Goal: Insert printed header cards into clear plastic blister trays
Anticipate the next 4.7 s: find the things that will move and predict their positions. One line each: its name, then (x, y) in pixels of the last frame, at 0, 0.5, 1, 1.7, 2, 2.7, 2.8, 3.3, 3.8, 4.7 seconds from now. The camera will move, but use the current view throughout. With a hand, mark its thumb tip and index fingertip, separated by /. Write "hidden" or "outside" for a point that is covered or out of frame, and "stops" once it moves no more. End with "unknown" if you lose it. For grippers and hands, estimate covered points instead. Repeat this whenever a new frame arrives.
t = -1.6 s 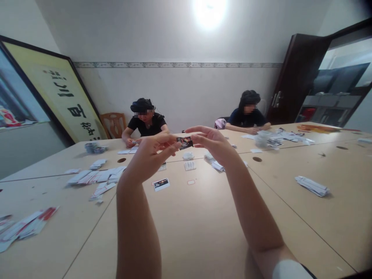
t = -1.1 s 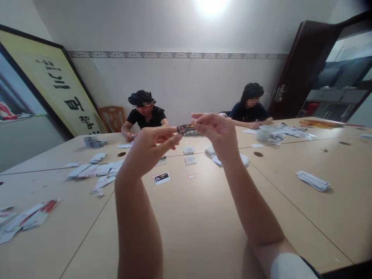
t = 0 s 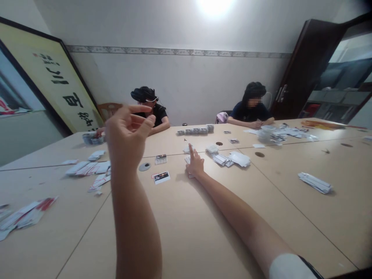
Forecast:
black printed header card: (185, 140) (205, 139) (204, 143) (206, 143) (205, 144) (203, 145) (203, 145) (202, 145) (199, 144) (195, 145)
clear plastic blister tray: (188, 161) (188, 161) (192, 160) (195, 162) (194, 162) (193, 161) (193, 159) (195, 157) (196, 156) (195, 154)
left hand: (155, 118)/(151, 110) (182, 151)/(180, 148) (186, 153)/(188, 153) (191, 158)/(192, 157) (191, 158)/(191, 158) (191, 157)/(191, 158) (191, 156)/(192, 157) (188, 154)/(189, 155) (179, 153)/(182, 153) (183, 152)/(186, 154)
right hand: (188, 163)/(190, 144) (191, 153)/(206, 143) (189, 154)/(203, 146) (192, 152)/(207, 147) (191, 153)/(206, 147) (191, 152)/(203, 147) (192, 151)/(203, 147) (196, 150)/(203, 147) (198, 149)/(199, 145) (197, 148)/(196, 146)

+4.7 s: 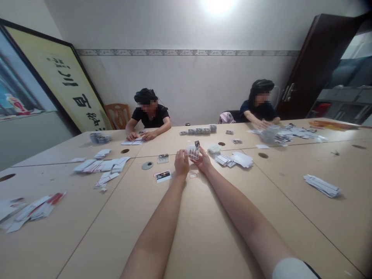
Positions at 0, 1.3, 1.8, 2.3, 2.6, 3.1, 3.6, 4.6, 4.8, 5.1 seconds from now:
left hand: (185, 152)/(187, 153) (181, 149)/(186, 156) (186, 152)/(185, 152) (195, 161)/(191, 149) (195, 161)/(190, 149) (192, 163)/(189, 149) unknown
right hand: (198, 148)/(198, 146) (191, 154)/(197, 145) (191, 154)/(197, 144) (196, 151)/(200, 146) (196, 152)/(200, 146) (196, 151)/(200, 146) (199, 151)/(204, 146) stops

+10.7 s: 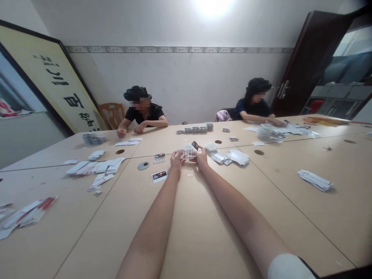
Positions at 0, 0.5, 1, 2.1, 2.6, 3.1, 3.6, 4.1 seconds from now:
black printed header card: (195, 146) (193, 145) (196, 140) (266, 101) (274, 106) (195, 131) (198, 135) (199, 135)
clear plastic blister tray: (189, 154) (189, 155) (187, 156) (18, 111) (68, 111) (178, 127) (189, 138) (194, 141)
left hand: (184, 149)/(180, 151) (184, 151)/(184, 152) (182, 152)/(182, 151) (47, 127)/outside (76, 120)/(18, 96) (181, 132)/(163, 117) (182, 136)/(176, 125) (172, 120)/(182, 125)
right hand: (194, 151)/(197, 146) (189, 154)/(195, 145) (188, 156)/(199, 144) (267, 109)/(269, 104) (280, 98)/(284, 106) (193, 129)/(206, 128) (197, 132)/(207, 131) (200, 131)/(207, 130)

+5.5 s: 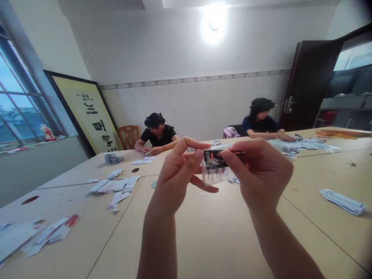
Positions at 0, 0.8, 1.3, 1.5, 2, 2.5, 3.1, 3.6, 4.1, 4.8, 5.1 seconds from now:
black printed header card: (221, 159) (224, 158) (223, 159) (223, 156) (224, 157) (225, 156) (219, 152) stops
clear plastic blister tray: (219, 164) (221, 164) (219, 164) (220, 163) (220, 162) (220, 161) (217, 157) stops
left hand: (207, 151)/(208, 153) (210, 151)/(209, 153) (209, 152)/(207, 155) (209, 151)/(207, 154) (211, 151)/(208, 154) (211, 151)/(209, 153) (215, 149)/(208, 152) (209, 149)/(206, 150) stops
right hand: (222, 152)/(230, 154) (224, 151)/(231, 154) (222, 152)/(229, 154) (221, 151)/(229, 154) (221, 150)/(229, 152) (222, 151)/(230, 154) (227, 143)/(226, 149) (231, 141)/(220, 146) (216, 149)/(221, 146) (219, 148)/(224, 148) (219, 148)/(224, 148)

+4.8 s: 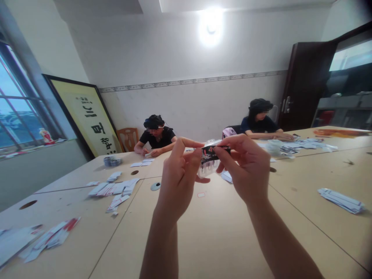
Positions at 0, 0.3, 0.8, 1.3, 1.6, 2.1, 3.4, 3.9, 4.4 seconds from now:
clear plastic blister tray: (211, 158) (211, 158) (211, 159) (213, 158) (213, 158) (215, 157) (218, 159) stops
left hand: (207, 149)/(203, 151) (206, 149)/(203, 151) (203, 147)/(204, 150) (212, 154)/(205, 151) (207, 149)/(203, 150) (202, 143)/(202, 144) (206, 146)/(207, 148) (207, 145)/(206, 150) (209, 149)/(205, 150)
right hand: (215, 149)/(220, 149) (216, 150)/(220, 150) (216, 150)/(221, 150) (217, 150)/(221, 150) (220, 149)/(223, 149) (223, 148)/(226, 149) stops

